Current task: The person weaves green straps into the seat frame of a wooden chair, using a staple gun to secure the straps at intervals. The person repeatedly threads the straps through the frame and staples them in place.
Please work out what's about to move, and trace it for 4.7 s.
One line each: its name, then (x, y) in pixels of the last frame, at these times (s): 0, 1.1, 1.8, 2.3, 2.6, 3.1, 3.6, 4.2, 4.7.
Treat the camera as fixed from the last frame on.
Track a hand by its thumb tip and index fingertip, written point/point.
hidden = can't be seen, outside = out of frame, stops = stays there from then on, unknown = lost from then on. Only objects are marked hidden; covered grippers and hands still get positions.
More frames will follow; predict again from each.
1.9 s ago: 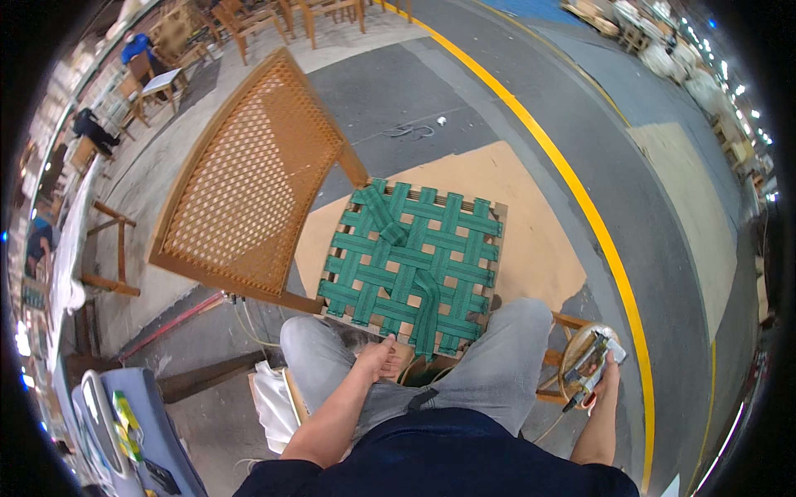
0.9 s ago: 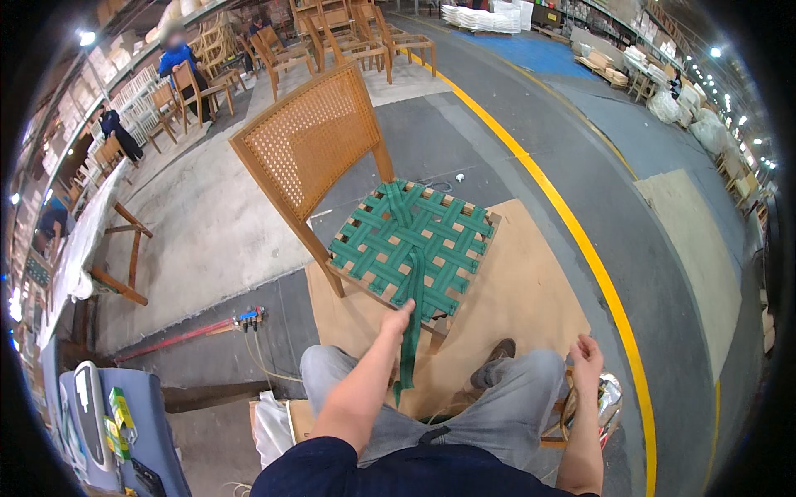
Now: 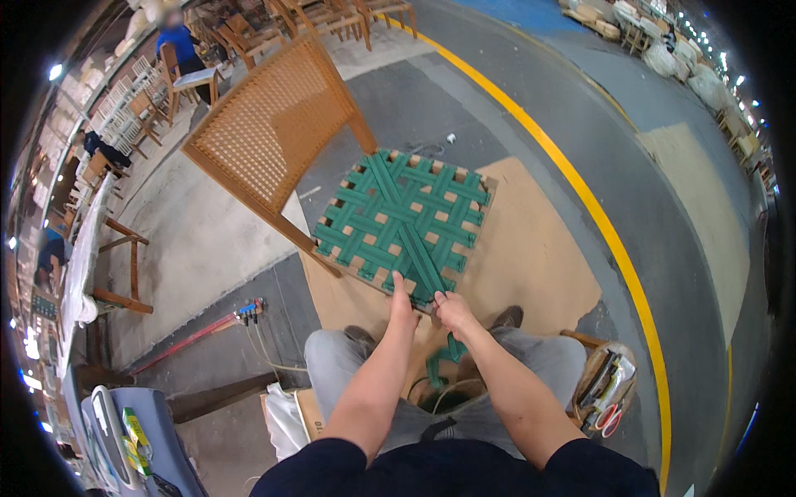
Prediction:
pneumatic staple gun: (606, 385) (606, 385) (606, 385) (606, 386) (610, 378) (483, 313) (454, 309) (449, 314) (468, 311)
long green webbing strap: (430, 283) (441, 320) (433, 315) (440, 316) (446, 312) (451, 311) (451, 310) (443, 296) (421, 312)
left hand: (395, 269)/(402, 281) (445, 322)/(435, 327) (444, 318)/(423, 334) (447, 324)/(430, 336) (452, 321)/(438, 333) (454, 320)/(443, 332) (454, 321)/(446, 333) (454, 324)/(444, 334) (430, 281)/(437, 289)
right hand: (435, 289)/(434, 304) (441, 330)/(437, 337) (474, 326)/(479, 317) (609, 381)/(614, 378) (613, 370)/(624, 355) (478, 295)/(486, 292) (444, 296)/(452, 297) (436, 302)/(447, 305) (460, 295)/(465, 298)

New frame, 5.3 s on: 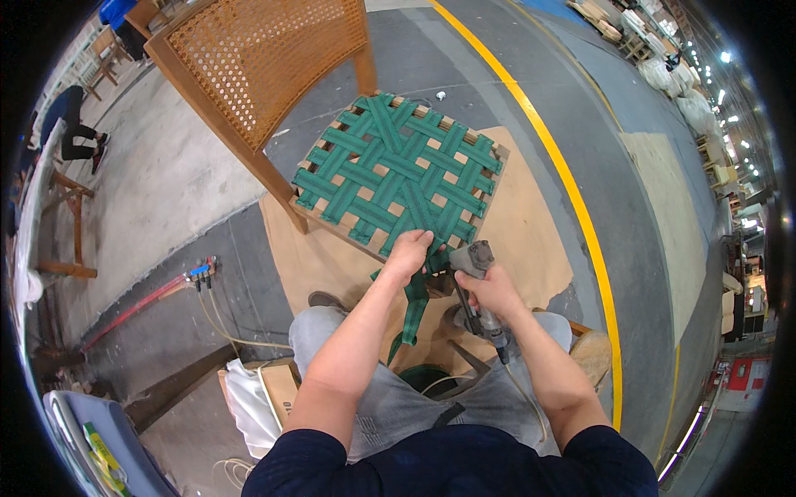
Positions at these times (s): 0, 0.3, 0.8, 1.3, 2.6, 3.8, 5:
wooden chair with cane back: (345, 147) (345, 147) (345, 147) (345, 147) (345, 147) (345, 147) (362, 172)
pneumatic staple gun: (476, 290) (472, 290) (508, 298) (604, 374) stops
red and white scissors: (589, 400) (589, 400) (589, 400) (589, 400) (593, 336) (572, 333) (597, 388)
long green webbing strap: (417, 288) (419, 289) (420, 294) (416, 303) (418, 284) (456, 276) (436, 335)
left hand: (431, 230)/(440, 241) (431, 231)/(440, 240) (432, 234)/(438, 241) (433, 261)/(416, 242) (429, 229)/(434, 242) (454, 271)/(449, 264) (434, 345)/(428, 339)
right hand: (456, 274)/(460, 277) (452, 274)/(455, 277) (489, 277)/(490, 280) (611, 348)/(603, 355) (577, 330)/(592, 311) (555, 334)/(576, 316) (531, 225)/(534, 217)

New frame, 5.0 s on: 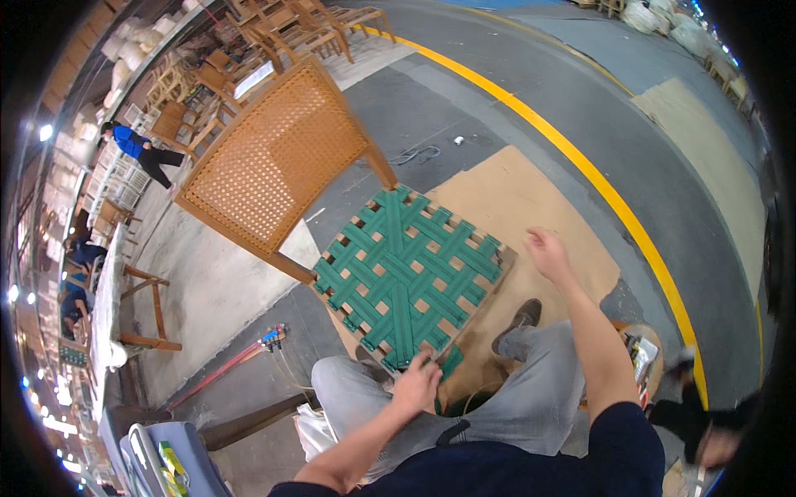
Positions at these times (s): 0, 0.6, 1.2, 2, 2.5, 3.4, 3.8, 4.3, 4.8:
wooden chair with cane back: (363, 239) (383, 237) (404, 240) stops
long green webbing strap: (445, 364) (424, 389) (412, 362) (465, 322) (437, 318) (418, 302) (415, 304) (404, 301) (398, 313)
left hand: (442, 373)/(439, 368) (405, 374)/(415, 376) (387, 352)/(394, 338) (421, 304)/(416, 303) (428, 302)/(423, 304) (409, 295)/(411, 310) (409, 292)/(413, 305) (391, 288)/(392, 292) (388, 292)/(394, 305)
right hand: (524, 241)/(528, 230) (487, 264)/(510, 261) (453, 335)/(434, 338) (512, 342)/(518, 344) (427, 312)/(430, 318) (426, 277)/(418, 298) (418, 291)/(412, 307) (441, 298)/(430, 275) (395, 302)/(378, 297)

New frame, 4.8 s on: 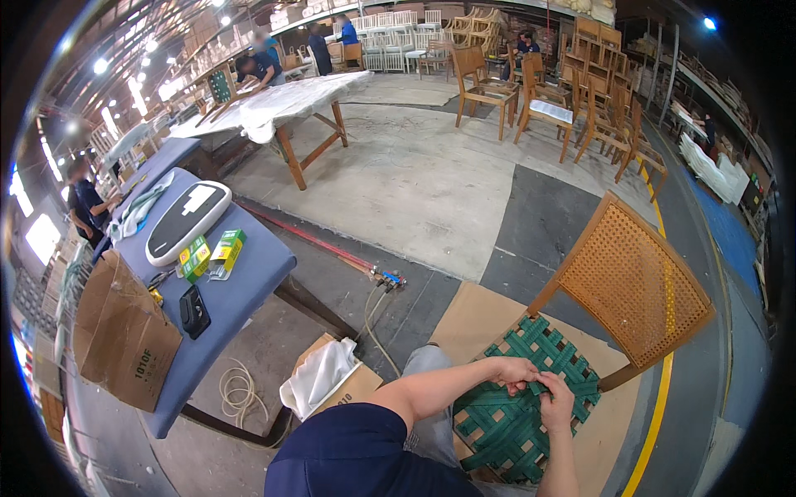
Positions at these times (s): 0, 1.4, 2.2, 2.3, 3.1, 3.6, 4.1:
long green webbing strap: (532, 395) (537, 384) (540, 395) (539, 392) (534, 376) (515, 384) (506, 382)
left hand: (539, 377)/(531, 386) (540, 363)/(540, 367) (532, 386)/(535, 387) (513, 352)/(517, 351) (526, 344)/(529, 330) (522, 344)/(525, 331) (517, 336)/(518, 324)
right hand: (543, 390)/(541, 377) (553, 370)/(557, 362) (545, 360)/(546, 359) (542, 351)/(544, 351) (531, 327)/(535, 322) outside outside

